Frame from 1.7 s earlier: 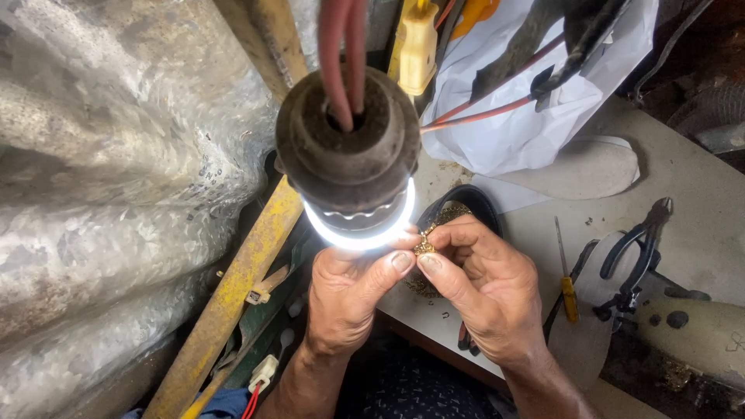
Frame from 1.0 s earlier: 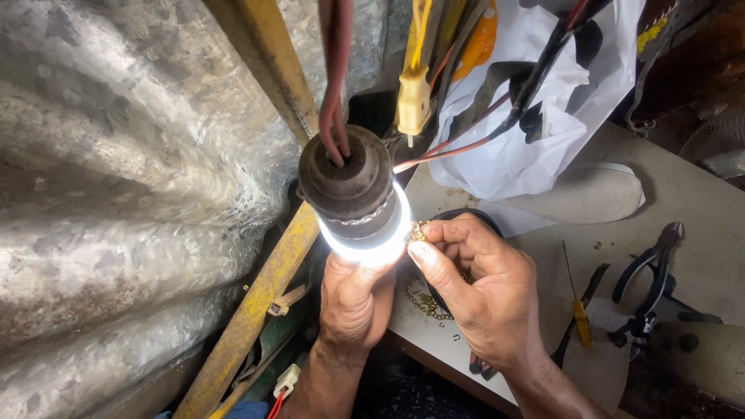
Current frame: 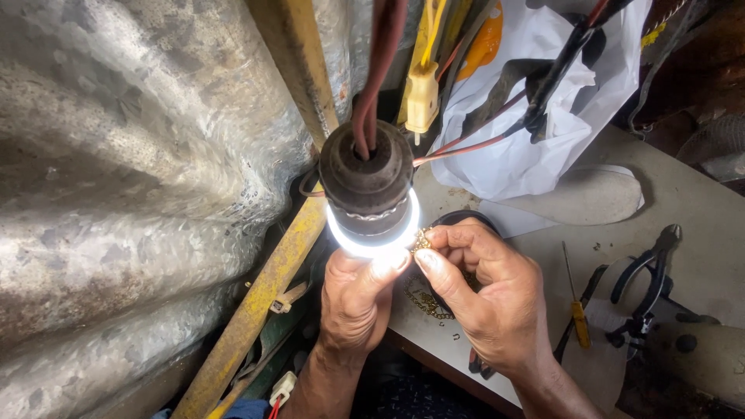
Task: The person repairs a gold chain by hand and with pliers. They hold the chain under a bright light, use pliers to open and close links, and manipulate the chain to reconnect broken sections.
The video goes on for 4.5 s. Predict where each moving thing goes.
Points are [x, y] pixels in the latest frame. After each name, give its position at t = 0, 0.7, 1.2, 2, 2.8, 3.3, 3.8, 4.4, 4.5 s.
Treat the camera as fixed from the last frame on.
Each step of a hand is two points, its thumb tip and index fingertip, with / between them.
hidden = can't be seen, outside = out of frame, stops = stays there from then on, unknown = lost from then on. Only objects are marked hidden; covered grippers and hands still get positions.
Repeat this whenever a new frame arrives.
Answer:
gold chain with black leather strap: [421, 241] [420, 244] [417, 250] [421, 251] [427, 253] [435, 252] [431, 253] [428, 258] [427, 258]
left hand: [405, 260]/[412, 225] [409, 260]/[408, 222] [395, 258]/[408, 228] [407, 267]/[405, 256] [413, 271]/[408, 252] [419, 277]/[416, 250] [414, 281]/[409, 259] stops
right hand: [423, 255]/[422, 247] [422, 259]/[426, 252] [422, 265]/[424, 254] [428, 267]/[432, 254] [437, 267]/[438, 256] [445, 266]/[444, 257] [442, 265]/[437, 255] [432, 274]/[435, 265] [432, 273]/[435, 262]

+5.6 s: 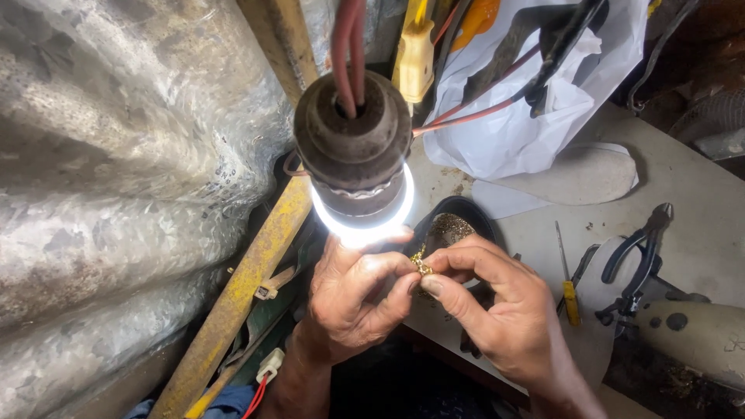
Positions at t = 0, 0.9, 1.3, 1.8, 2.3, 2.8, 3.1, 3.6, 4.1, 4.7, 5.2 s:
gold chain with black leather strap: [423, 263] [440, 286] [442, 297] [447, 298] [451, 298] [457, 296] [466, 300] [480, 292] [437, 278] [427, 253] [430, 262]
left hand: [412, 275]/[409, 266] [425, 287]/[429, 282] [431, 293]/[437, 285] [435, 302]/[437, 300] [441, 303]/[442, 300] [442, 303]/[446, 300] [451, 309]/[458, 305] [457, 304]/[475, 294] [420, 283]/[430, 276] [407, 260]/[419, 253] [410, 257]/[426, 253]
right hand: [428, 281]/[428, 278] [449, 295]/[443, 300] [457, 297]/[448, 301] [458, 307]/[453, 316] [462, 308]/[456, 306] [458, 312]/[464, 296] [470, 315]/[476, 302] [490, 303]/[488, 290] [439, 288]/[447, 277] [423, 266]/[433, 253] [438, 270]/[439, 253]

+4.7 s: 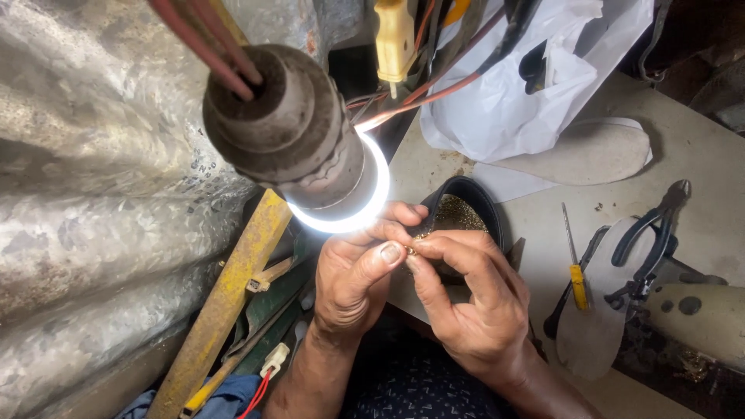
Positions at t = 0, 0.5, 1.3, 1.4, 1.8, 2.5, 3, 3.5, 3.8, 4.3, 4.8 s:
gold chain with black leather strap: [417, 244] [420, 253] [425, 256] [428, 260] [480, 286] [585, 266] [531, 282] [532, 306] [500, 285] [480, 275] [473, 278]
red-handled pliers: [368, 256] [368, 256] [368, 256] [368, 256] [368, 256] [368, 256] [384, 251] [358, 250] [408, 291] [419, 279] [414, 280]
left hand: [396, 252]/[409, 244] [400, 248]/[417, 244] [409, 258]/[414, 252] [413, 261]/[417, 259] [472, 293]/[471, 290] [420, 311]/[422, 304] [400, 286]/[379, 258] [353, 285]/[361, 270] [419, 323]/[392, 323] [412, 304]/[397, 283] [407, 300]/[393, 283]
right hand: [413, 257]/[423, 244] [430, 261]/[430, 244] [432, 270]/[433, 253] [435, 274]/[438, 256] [482, 296]/[489, 291] [652, 303]/[664, 302] [579, 310]/[580, 305] [569, 314]/[568, 317] [522, 282]/[517, 285] [496, 293]/[492, 290] [483, 295]/[481, 292]

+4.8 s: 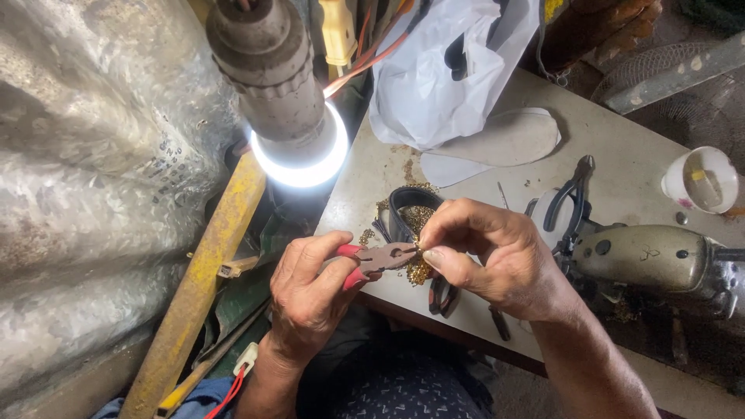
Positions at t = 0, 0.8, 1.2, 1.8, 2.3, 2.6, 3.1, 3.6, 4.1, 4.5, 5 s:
red-handled pliers: [370, 261] [362, 260] [370, 265] [382, 273] [365, 267] [365, 268] [370, 267] [374, 271] [376, 272] [379, 274] [376, 280]
yellow-handled screwdriver: [503, 196] [503, 196] [503, 196] [523, 228] [492, 269] [468, 299] [461, 297] [447, 328] [445, 306] [433, 300] [420, 298]
left hand: [364, 272]/[350, 263] [369, 275]/[352, 282] [380, 278]/[360, 297] [388, 293]/[370, 310] [371, 284]/[356, 291] [367, 286]/[353, 295] [374, 282]/[357, 288] [368, 286]/[348, 295] [376, 285]/[347, 303] [376, 286]/[369, 298] [383, 297]/[373, 308]
right hand: [429, 255]/[426, 251] [466, 268]/[462, 256] [495, 314]/[505, 303] [498, 249]/[517, 230] [489, 284]/[485, 275] [468, 315]/[459, 292] [457, 311]/[445, 293] [440, 318]/[419, 316] [437, 314]/[411, 301] [421, 311]/[400, 299] [403, 311]/[386, 302]

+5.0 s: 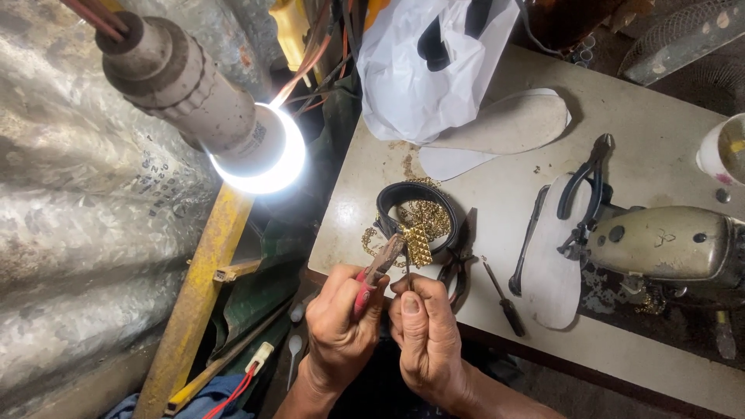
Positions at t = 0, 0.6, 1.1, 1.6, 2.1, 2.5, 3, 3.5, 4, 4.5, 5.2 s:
gold chain with black leather strap: [417, 233] [419, 233] [413, 229] [427, 233] [420, 230] [420, 230] [417, 230] [396, 222] [372, 211] [382, 220] [391, 225]
red-handled pliers: [375, 271] [378, 272] [376, 263] [391, 274] [383, 267] [384, 270] [378, 268] [349, 252] [324, 244] [337, 254] [348, 268]
yellow-handled screwdriver: [410, 286] [411, 286] [500, 253] [503, 229] [446, 290] [443, 287] [433, 294] [395, 272] [381, 289] [365, 281] [373, 263]
left hand: [379, 287]/[373, 300] [382, 291]/[384, 298] [380, 275]/[366, 297] [384, 285]/[368, 295] [376, 281]/[361, 294] [376, 286]/[361, 298] [370, 284]/[357, 293] [346, 270]/[332, 280] [321, 256]/[313, 271] [333, 264]/[330, 277] [351, 283]/[348, 307]
right hand: [403, 301]/[387, 293] [407, 301]/[394, 302] [500, 264]/[503, 256] [503, 239]/[509, 235] [448, 309]/[445, 294] [444, 307]/[439, 295] [432, 312]/[426, 301] [397, 291]/[391, 281] [389, 268]/[365, 270] [374, 277]/[365, 256] [378, 278]/[379, 256]

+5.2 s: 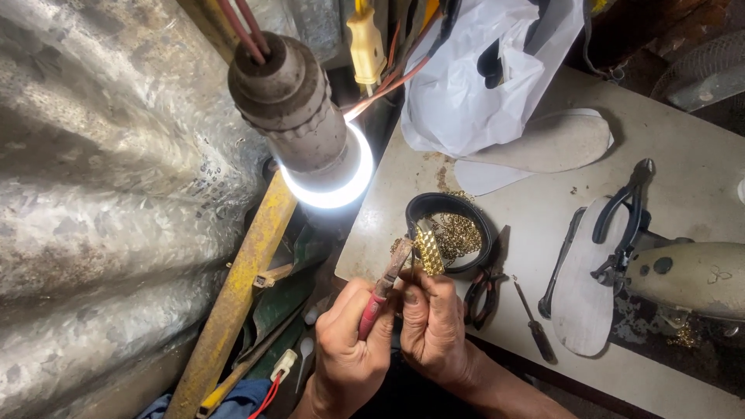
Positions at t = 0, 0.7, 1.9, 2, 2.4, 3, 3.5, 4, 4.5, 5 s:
gold chain with black leather strap: [432, 242] [421, 242] [415, 283] [415, 286] [430, 278] [454, 274] [468, 278] [460, 297] [468, 292] [465, 286]
red-handled pliers: [385, 283] [381, 276] [366, 332] [363, 331] [395, 327] [420, 322] [358, 317] [389, 287] [380, 286] [377, 286]
yellow-handled screwdriver: [412, 279] [430, 301] [535, 257] stops
left hand: [389, 299]/[384, 323] [382, 289]/[370, 309] [354, 337]/[345, 351] [361, 341]/[349, 351] [393, 340]/[381, 353] [414, 331]/[403, 340] [385, 329]/[356, 311] [446, 316]/[423, 295] [459, 310]/[426, 291] [460, 305]/[421, 287]
right hand: [410, 293]/[411, 271] [429, 318]/[426, 305] [424, 301]/[402, 298] [426, 313]/[409, 306] [439, 313]/[437, 296] [474, 298]/[477, 296] [500, 286]/[504, 283] [488, 310]/[492, 306] [494, 309]/[500, 304] [484, 307]/[491, 303]

